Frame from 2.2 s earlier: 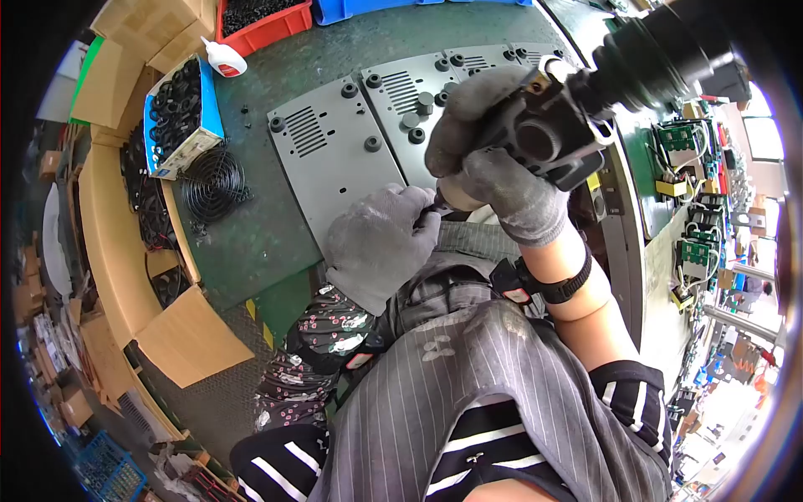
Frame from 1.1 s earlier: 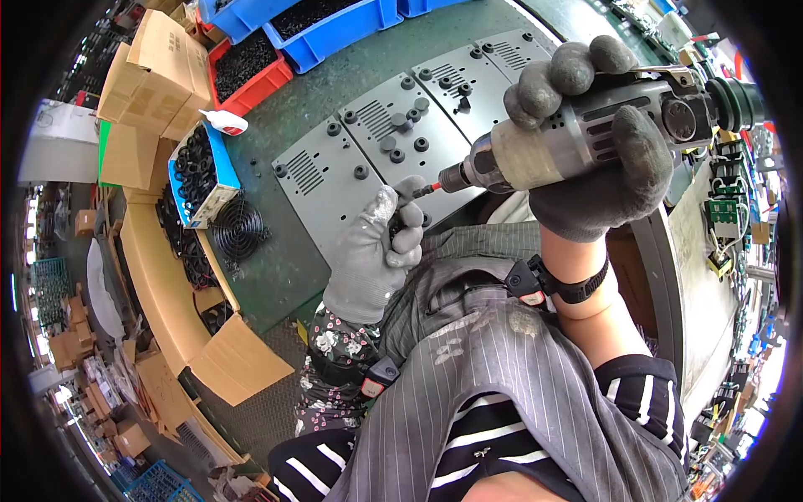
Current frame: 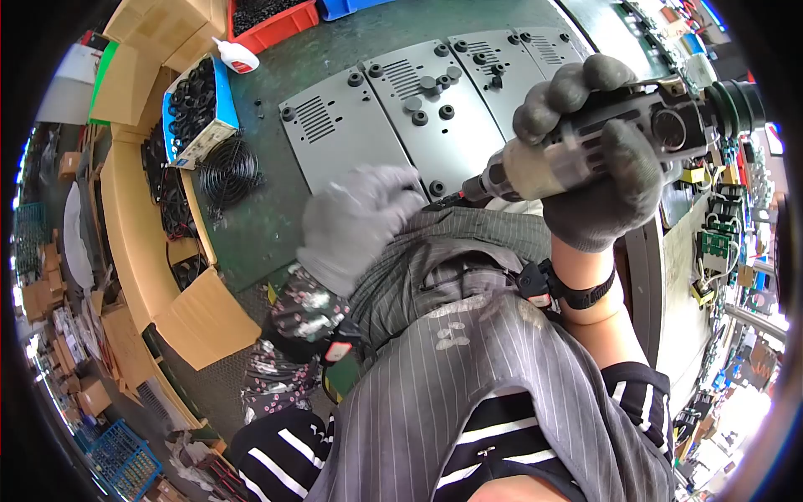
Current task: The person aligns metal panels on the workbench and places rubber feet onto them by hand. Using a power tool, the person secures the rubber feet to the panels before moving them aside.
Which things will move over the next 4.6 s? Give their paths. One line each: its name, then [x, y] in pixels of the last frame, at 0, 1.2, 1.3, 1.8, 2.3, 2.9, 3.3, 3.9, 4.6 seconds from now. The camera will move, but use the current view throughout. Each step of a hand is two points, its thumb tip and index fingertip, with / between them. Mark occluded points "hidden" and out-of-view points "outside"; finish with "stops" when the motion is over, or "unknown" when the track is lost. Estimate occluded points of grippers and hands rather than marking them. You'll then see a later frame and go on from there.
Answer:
pneumatic screwdriver: [596, 148] [590, 107] [614, 116] [639, 146] [664, 151] [653, 152] [636, 148] [422, 128] [285, 151]
black rubber foot: [419, 118] [419, 118] [419, 118] [419, 118] [419, 118] [419, 118] [424, 119] [342, 236] hidden
left hand: [416, 195]/[410, 173] [422, 194]/[412, 172] [401, 159]/[392, 136] [371, 106]/[363, 101] [441, 157]/[461, 183] [450, 149]/[460, 153] [413, 128]/[417, 109] [345, 244]/[340, 223] [346, 239]/[335, 234]
right hand: [629, 142]/[592, 55] [582, 120]/[553, 29] [638, 126]/[595, 44] [657, 157]/[624, 82] [701, 171]/[689, 83] [698, 166]/[677, 92] [679, 146]/[646, 77] [415, 113]/[366, 46] [249, 242]/[228, 187]

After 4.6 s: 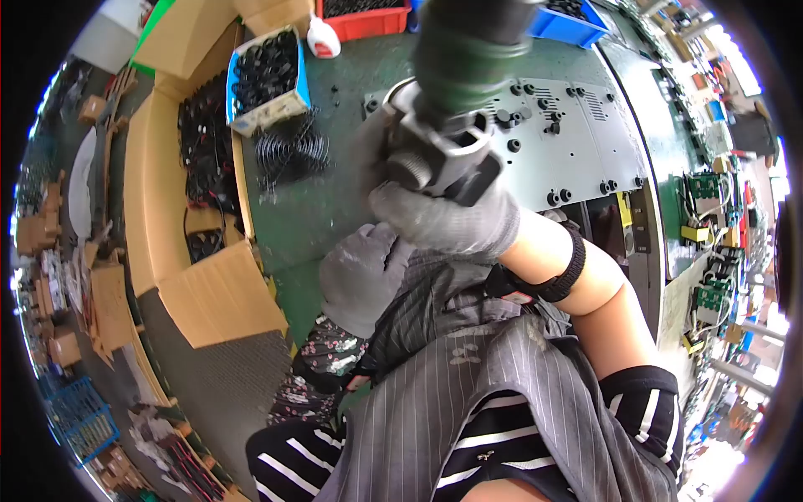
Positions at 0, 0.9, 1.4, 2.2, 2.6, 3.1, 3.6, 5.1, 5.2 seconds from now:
pneumatic screwdriver: [439, 138] [666, 223] [668, 219] [669, 225] [662, 221] [659, 218] [663, 223] [698, 266] [702, 275]
bunch of spare rubber feet: [504, 120] [504, 120] [504, 120] [504, 120] [504, 120] [514, 117] [552, 116] hidden hidden
left hand: [410, 240]/[397, 233] outside outside [553, 128]/[541, 122] outside [520, 160]/[517, 94] [554, 141]/[558, 95] [553, 48]/[548, 39] [506, 95]/[510, 86]
right hand: [373, 211]/[360, 151] [676, 235]/[656, 191] [677, 227]/[658, 195] [675, 233]/[663, 200] [670, 229]/[654, 194] [664, 220]/[653, 189] [671, 225]/[657, 196] [700, 263]/[700, 249] [700, 267]/[705, 257]

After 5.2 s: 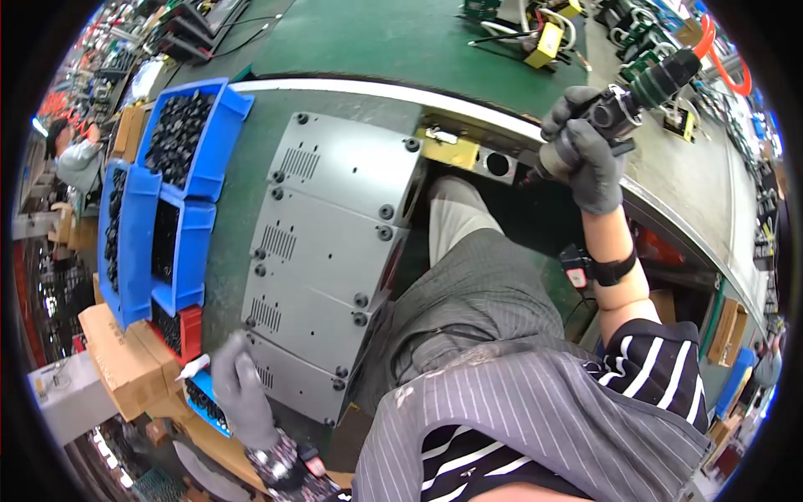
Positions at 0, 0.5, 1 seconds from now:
pneumatic screwdriver: [592, 131] [502, 133] [467, 152]
left hand: [241, 359]/[237, 340] [337, 428]/[339, 417] [341, 409]/[315, 396]
right hand: [577, 127]/[572, 93] [480, 147]/[483, 124] [487, 144]/[505, 104]

